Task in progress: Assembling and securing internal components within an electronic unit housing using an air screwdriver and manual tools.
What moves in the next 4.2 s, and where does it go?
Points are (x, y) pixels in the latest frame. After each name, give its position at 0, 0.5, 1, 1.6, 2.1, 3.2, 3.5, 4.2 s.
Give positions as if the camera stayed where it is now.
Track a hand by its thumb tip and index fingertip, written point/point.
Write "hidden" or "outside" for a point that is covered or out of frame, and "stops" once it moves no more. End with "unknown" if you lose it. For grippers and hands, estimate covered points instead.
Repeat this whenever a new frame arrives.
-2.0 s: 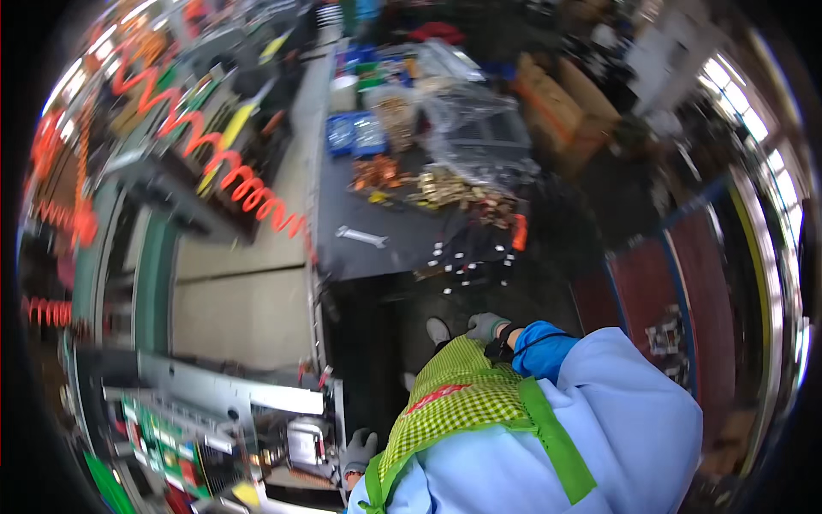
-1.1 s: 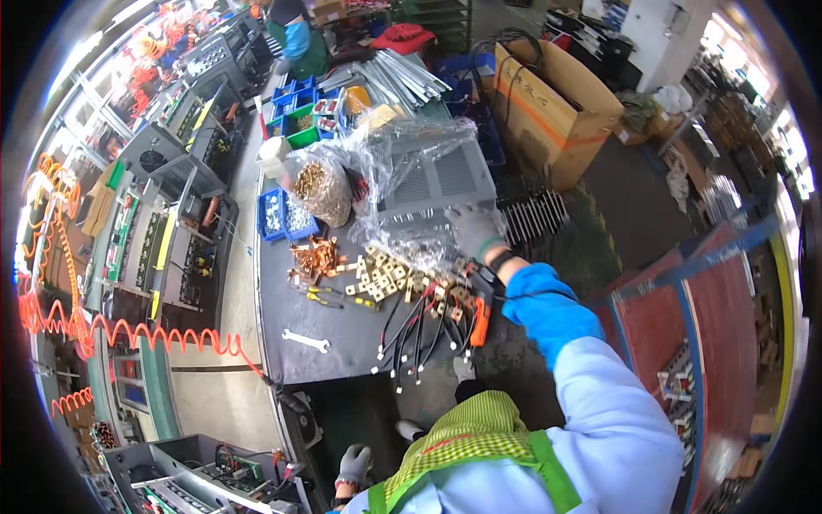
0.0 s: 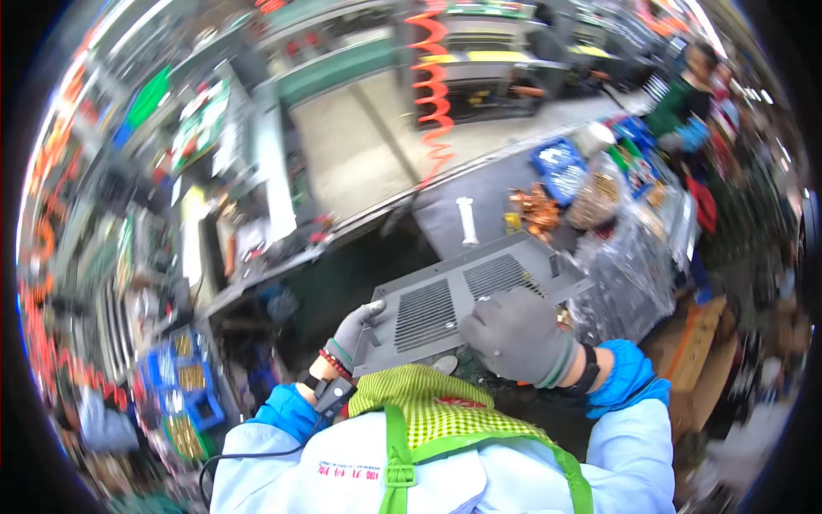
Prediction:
gray vented metal panel: (460, 293) (295, 314) (264, 296) (287, 255) (300, 251) (326, 251) (320, 258) (267, 278)
left hand: (379, 303)/(402, 306) (252, 323)/(261, 324) (234, 290)/(244, 287) (242, 284)/(235, 268) (184, 363)/(190, 368) (172, 354)/(173, 347) (170, 336)/(172, 329) (288, 279)/(302, 282)
right hand: (483, 344)/(482, 332) (311, 345)/(305, 337) (260, 300)/(249, 299) (282, 285)/(280, 283) (284, 275)/(279, 277) (313, 254)/(305, 257) (294, 278)/(302, 274) (376, 254)/(383, 239)

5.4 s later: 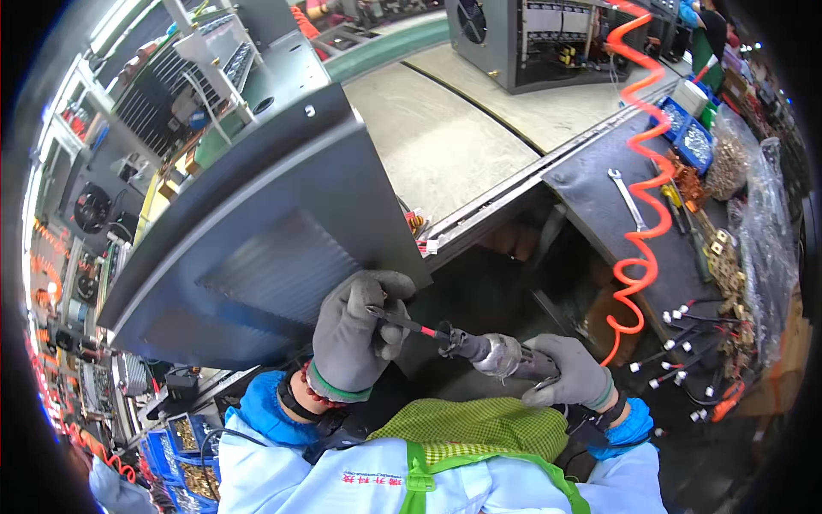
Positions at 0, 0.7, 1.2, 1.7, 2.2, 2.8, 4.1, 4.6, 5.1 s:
gray vented metal panel: (254, 254) (258, 279) (353, 290) (343, 280) (323, 292) (248, 272) (243, 242) (244, 251) (250, 255)
air screwdriver with orange coiled hose: (496, 355) (459, 309) (432, 291) (422, 286) (418, 272) (406, 274) (428, 264) (413, 282) (404, 284)
small brass screw: hidden hidden (372, 209) (364, 209) (366, 196) (351, 198) (365, 194) (355, 203) (351, 204)
left hand: (357, 285)/(404, 291) (390, 280)/(407, 247) (375, 315)/(388, 251) (339, 275)/(344, 243) (369, 286)/(404, 268) (186, 342)/(156, 339) (150, 336)/(129, 305) (153, 353)/(135, 318) (152, 351)/(130, 314)
right hand: (527, 406)/(521, 356) (469, 356)/(473, 311) (434, 325)/(450, 294) (425, 325)/(439, 296) (419, 306)/(432, 288) (406, 309)/(419, 282) (424, 295)/(441, 279) (414, 322)/(425, 288) (410, 319)/(411, 295)

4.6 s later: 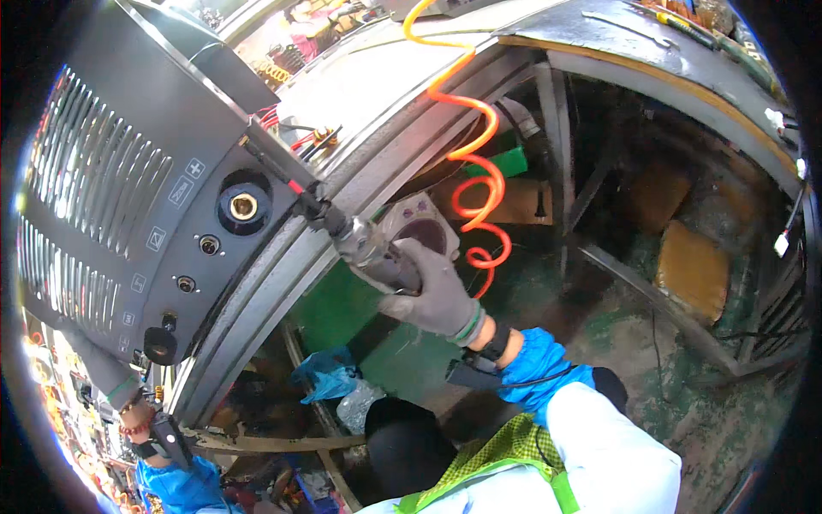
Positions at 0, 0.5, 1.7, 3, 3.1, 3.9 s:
air screwdriver with orange coiled hose: (363, 245) (348, 249) (347, 259) (370, 230) (367, 231) (362, 231)
small brass screw: (243, 140) (232, 138) (225, 138) (275, 119) (274, 120) (268, 115)
left hand: (62, 324)/(72, 309) (55, 314)/(65, 300) (68, 321)/(76, 318) (72, 315)/(75, 291) (72, 314)/(76, 289) (340, 382)/(350, 366)
right hand: (378, 308)/(389, 255) (362, 300)/(372, 270) (360, 318)/(362, 259) (367, 285)/(382, 247) (369, 286)/(383, 248) (364, 287)/(380, 256)

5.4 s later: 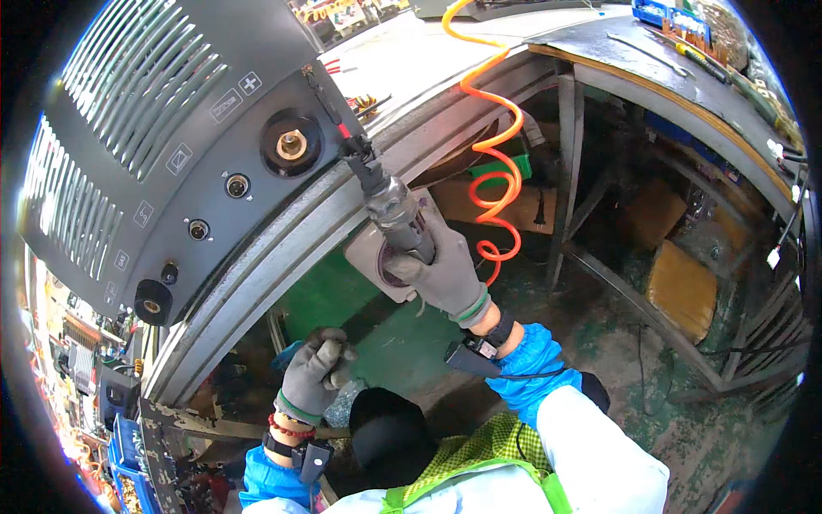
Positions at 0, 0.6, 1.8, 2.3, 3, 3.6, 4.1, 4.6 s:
gray vented metal panel: (135, 148) (135, 148) (135, 148) (135, 148) (132, 168) (122, 237) stops
air screwdriver with orange coiled hose: (392, 208) (385, 208) (342, 338) (318, 332) (270, 305) (359, 282) (365, 318) (335, 348)
small brass screw: hidden hidden (215, 338) (182, 249) hidden hidden hidden hidden
left hand: (326, 347)/(340, 336) (319, 343)/(334, 338) (192, 340)/(221, 324) (101, 351)/(116, 322) (104, 305)/(123, 303) (297, 366)/(314, 361) (221, 371)/(237, 354) (178, 344)/(198, 335)
right hand: (380, 265)/(399, 233) (377, 268)/(399, 223) (376, 372)/(378, 319) (341, 387)/(346, 354) (294, 364)/(309, 321) (382, 332)/(386, 287) (391, 356)/(390, 307) (369, 383)/(369, 336)

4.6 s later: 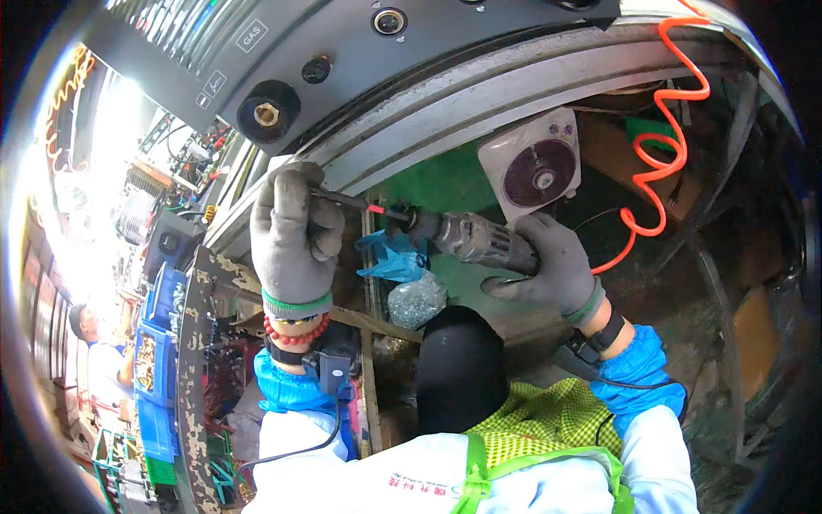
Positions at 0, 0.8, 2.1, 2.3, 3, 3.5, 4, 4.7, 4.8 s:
gray vented metal panel: (244, 39) outside outside outside outside stops
air screwdriver with orange coiled hose: (467, 238) (432, 173) (367, 162) (394, 165) (405, 167) (411, 170) stops
small brass screw: hidden (290, 23) (274, 34) (272, 36) (292, 37) (295, 34) (299, 33) stops
left hand: (283, 174)/(314, 171) (203, 118)/(207, 104) (220, 157)/(214, 120) (234, 139)/(211, 114) (192, 125)/(205, 106) (178, 123)/(210, 93) (180, 122)/(214, 91) stops
right hand: (492, 289)/(511, 236) (439, 250)/(459, 209) (381, 230)/(400, 191) (394, 224)/(407, 186) (400, 230)/(424, 199) (407, 234)/(425, 191) (406, 226)/(421, 194) (408, 230)/(427, 197) (407, 227)/(422, 193)

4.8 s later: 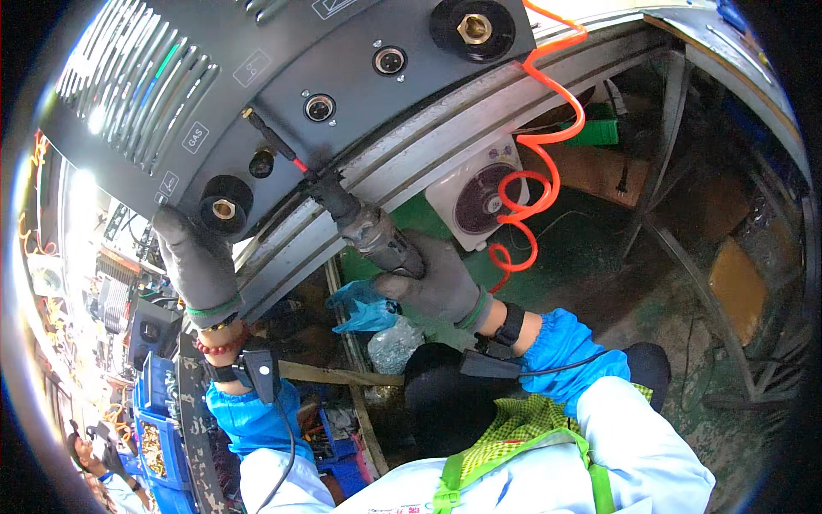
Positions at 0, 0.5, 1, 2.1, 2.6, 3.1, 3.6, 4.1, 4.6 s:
gray vented metal panel: (227, 54) (230, 56) (236, 66) (188, 147) stops
air screwdriver with orange coiled hose: (369, 230) (371, 228) (381, 225) (401, 223) (520, 215) (511, 240) (523, 206) (412, 339) (390, 343)
small brass screw: (247, 112) (248, 110) (262, 103) hidden hidden hidden hidden hidden hidden
left hand: (151, 223)/(179, 179) (148, 218)/(174, 176) (162, 209)/(188, 194) (73, 195)/(70, 201) (196, 317)/(199, 313) (81, 335)/(83, 330) (227, 285)/(222, 247) (238, 314)/(260, 280) (227, 342)/(236, 313)
right hand: (374, 288)/(382, 252) (376, 289)/(385, 252) (378, 288)/(385, 244) (405, 301)/(403, 251) (552, 246)/(546, 201) (549, 265)/(544, 218) (548, 264)/(537, 210) (461, 371)/(453, 319) (430, 379)/(430, 328)

